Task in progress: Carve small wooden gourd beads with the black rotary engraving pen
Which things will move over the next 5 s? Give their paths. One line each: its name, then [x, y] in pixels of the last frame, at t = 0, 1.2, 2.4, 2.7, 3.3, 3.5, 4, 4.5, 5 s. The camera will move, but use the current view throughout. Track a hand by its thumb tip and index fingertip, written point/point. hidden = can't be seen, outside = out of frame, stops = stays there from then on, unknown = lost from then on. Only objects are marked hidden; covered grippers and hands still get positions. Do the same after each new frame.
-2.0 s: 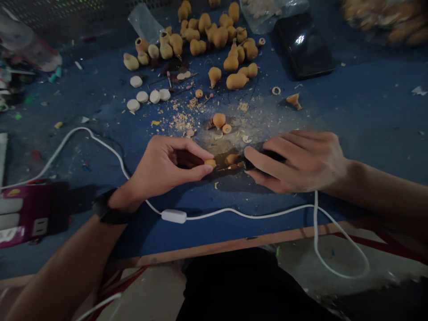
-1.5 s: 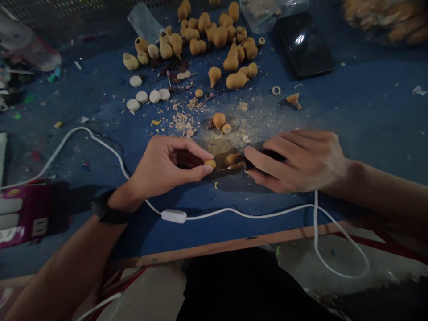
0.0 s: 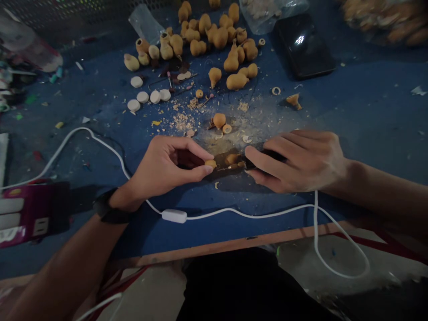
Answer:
left hand: [217, 171]/[211, 166] [216, 165]/[210, 158] [216, 163]/[214, 156] [216, 164]/[213, 155] [218, 165]/[213, 158] [218, 165]/[213, 159] [220, 166]/[212, 159] stops

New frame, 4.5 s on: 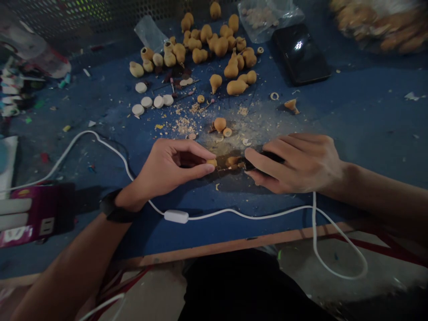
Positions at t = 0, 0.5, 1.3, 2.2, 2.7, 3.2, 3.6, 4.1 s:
black rotary engraving pen: [270, 160] [270, 159] [270, 160] [270, 159] [270, 159] [270, 160] [271, 159] [274, 150]
left hand: [219, 170]/[215, 163] [220, 171]/[214, 163] [219, 171]/[214, 164] [217, 171]/[214, 165] [220, 173]/[214, 166] [222, 175]/[214, 167] [218, 171]/[215, 164] [217, 160]/[213, 150]
right hand: [247, 169]/[245, 155] [246, 170]/[243, 155] [246, 170]/[243, 154] [246, 169]/[244, 155] [246, 169]/[244, 155] [246, 168]/[242, 155] [246, 169]/[244, 153] [256, 151]/[248, 137]

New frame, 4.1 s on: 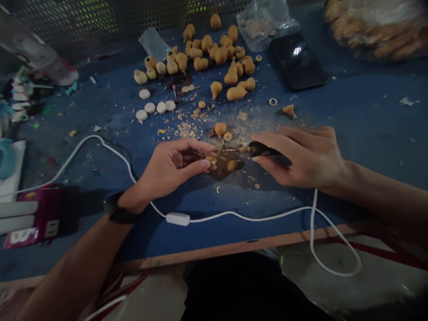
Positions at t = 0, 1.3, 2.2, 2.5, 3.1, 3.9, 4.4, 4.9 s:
left hand: [218, 164]/[214, 154] [215, 171]/[214, 166] [216, 171]/[214, 165] [217, 171]/[214, 165] [218, 170]/[215, 165] [218, 169]/[214, 164] [215, 166]/[211, 157] [217, 171]/[210, 159]
right hand: [255, 154]/[248, 141] [247, 161]/[237, 151] [245, 163]/[238, 152] [245, 161]/[239, 151] [245, 162]/[234, 153] [247, 163]/[237, 154] [254, 152]/[247, 140] [250, 158]/[238, 147]

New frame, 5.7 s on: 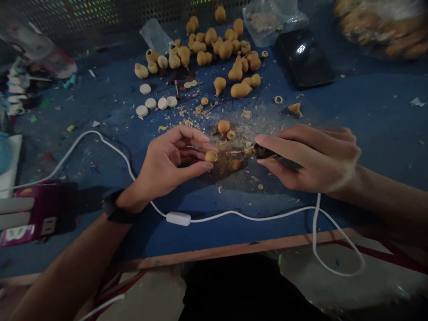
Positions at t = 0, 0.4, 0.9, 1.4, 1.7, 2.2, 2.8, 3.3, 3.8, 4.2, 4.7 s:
small tan gourd bead: [211, 156] [210, 159] [213, 161] [214, 163] [213, 162] [213, 161] [158, 114] [203, 165] [194, 209] [197, 176] [204, 176]
black rotary engraving pen: [279, 156] [283, 158] [282, 160] [282, 161] [283, 162] [287, 160] [282, 132] [290, 125] [298, 128] [307, 118] [290, 115]
left hand: [220, 169]/[206, 146] [219, 171]/[210, 159] [222, 173]/[218, 160] [225, 174]/[216, 164] [220, 174]/[219, 161] [222, 170]/[213, 160] [168, 108]/[163, 105] [208, 174]/[204, 164] [195, 216]/[195, 206] [196, 178]/[196, 171] [203, 178]/[203, 173]
right hand: [259, 156]/[250, 143] [256, 164]/[250, 156] [253, 169]/[248, 164] [257, 167]/[247, 167] [254, 169]/[248, 165] [259, 170]/[246, 167] [265, 137]/[260, 118] [270, 130]/[264, 113] [268, 131]/[261, 112] [270, 123]/[262, 106] [264, 121]/[257, 111]

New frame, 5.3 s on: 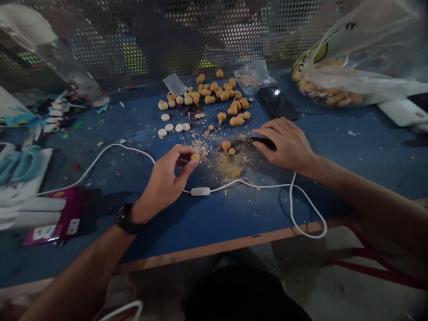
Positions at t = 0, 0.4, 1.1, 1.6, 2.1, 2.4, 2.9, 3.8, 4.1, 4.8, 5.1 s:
small tan gourd bead: [195, 158] [188, 151] [198, 161] [205, 169] [204, 170] [205, 170] [204, 168] [182, 148] [182, 147] [191, 157] [193, 159]
thin metal hand tool: hidden [210, 151] [228, 162] [234, 168] [232, 169] [231, 169] [238, 149] hidden hidden hidden hidden
left hand: [197, 159]/[196, 155] [194, 152]/[191, 146] [206, 166]/[201, 155] [214, 175]/[207, 164] [217, 178]/[205, 168] [214, 177]/[205, 169] [210, 175]/[205, 163] [182, 146]/[184, 145] [183, 144]/[184, 146] [198, 158]/[191, 155] [200, 159]/[194, 156]
right hand: [252, 143]/[248, 135] [205, 152]/[207, 156] [211, 162]/[201, 162] [211, 169]/[205, 175] [209, 170]/[207, 173] [210, 169]/[208, 175] [218, 150]/[212, 149] [203, 140]/[206, 148] [207, 178]/[193, 178] [199, 190]/[198, 191] [198, 192]/[198, 194]

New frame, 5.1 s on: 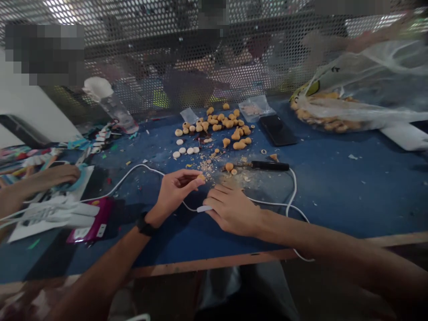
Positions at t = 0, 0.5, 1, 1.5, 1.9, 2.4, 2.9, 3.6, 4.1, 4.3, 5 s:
small tan gourd bead: [201, 178] [204, 180] [206, 179] [206, 176] [218, 168] [220, 170] [221, 170] [223, 174] [224, 176] [224, 175] [222, 172]
black rotary engraving pen: [269, 165] [269, 165] [268, 165] [277, 148] [270, 155] [272, 158] [265, 167] [261, 174] stops
left hand: [206, 179]/[202, 175] [211, 182]/[204, 176] [212, 181]/[206, 178] [213, 177]/[206, 173] [226, 168]/[219, 166] [225, 173]/[219, 166] [227, 169]/[222, 167] [229, 179]/[222, 172] [235, 181]/[224, 176] [234, 180]/[224, 174] [228, 175]/[224, 168]
right hand: [204, 208]/[205, 209] [202, 211]/[202, 210] [262, 168]/[257, 160] [270, 147]/[267, 145] [255, 155]/[259, 157] [257, 156]/[263, 164] [248, 168]/[255, 172] [243, 172]/[251, 182] [242, 176]/[247, 182] [242, 175]/[247, 182] [247, 179]/[249, 176]

